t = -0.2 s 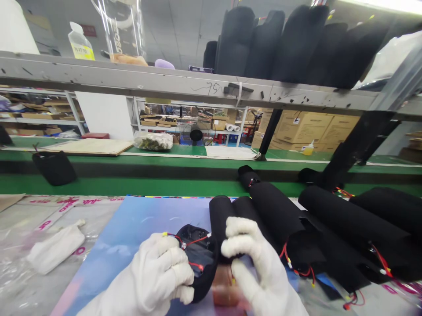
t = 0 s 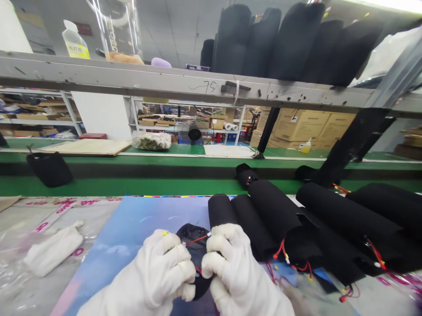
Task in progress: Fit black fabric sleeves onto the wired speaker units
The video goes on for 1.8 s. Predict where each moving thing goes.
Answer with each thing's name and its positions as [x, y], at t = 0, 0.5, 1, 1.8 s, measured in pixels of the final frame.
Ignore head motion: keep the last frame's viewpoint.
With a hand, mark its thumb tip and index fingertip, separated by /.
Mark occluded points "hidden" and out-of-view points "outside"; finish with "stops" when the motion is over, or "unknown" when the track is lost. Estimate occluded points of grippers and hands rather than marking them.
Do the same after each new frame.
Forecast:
black fabric-sleeved speaker unit with wires: [194, 256] [195, 261] [192, 265] [190, 257]
left hand: [200, 277]/[188, 277] [177, 282]/[173, 272] unknown
right hand: [219, 267]/[210, 273] [231, 258]/[222, 228] [195, 254]/[195, 225] [184, 290]/[201, 279]

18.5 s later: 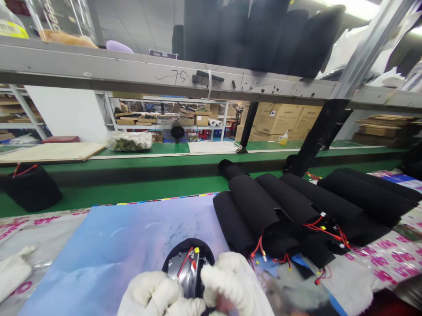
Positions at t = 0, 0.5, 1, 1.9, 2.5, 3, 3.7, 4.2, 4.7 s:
black fabric-sleeved speaker unit with wires: hidden [182, 278] [178, 289] [176, 248] [146, 181] stops
black fabric-sleeved speaker unit with wires: [257, 209] [257, 209] [257, 209] [257, 209] [254, 201] [230, 228] [185, 275] [185, 275] [188, 272]

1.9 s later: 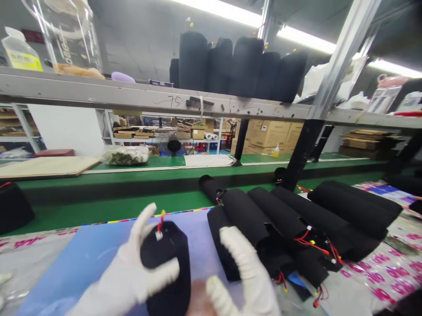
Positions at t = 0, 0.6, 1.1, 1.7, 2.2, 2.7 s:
black fabric-sleeved speaker unit with wires: [166, 266] [139, 197] stops
black fabric-sleeved speaker unit with wires: [247, 218] [245, 215] [221, 243] [175, 298] [175, 298] [178, 293]
left hand: [170, 250]/[148, 207] [159, 181]/[130, 168] unknown
right hand: [211, 270]/[224, 230] [244, 211]/[253, 195] [198, 295]/[194, 254] [217, 260]/[189, 247] [212, 265]/[191, 246] [205, 251]/[180, 251]

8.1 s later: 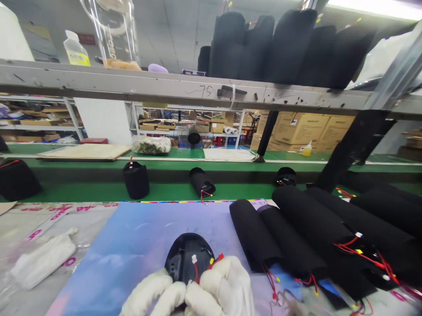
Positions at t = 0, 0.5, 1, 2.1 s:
right hand: [201, 280]/[195, 290] [201, 279]/[200, 295] [235, 286]/[234, 292] [230, 241]/[226, 239]

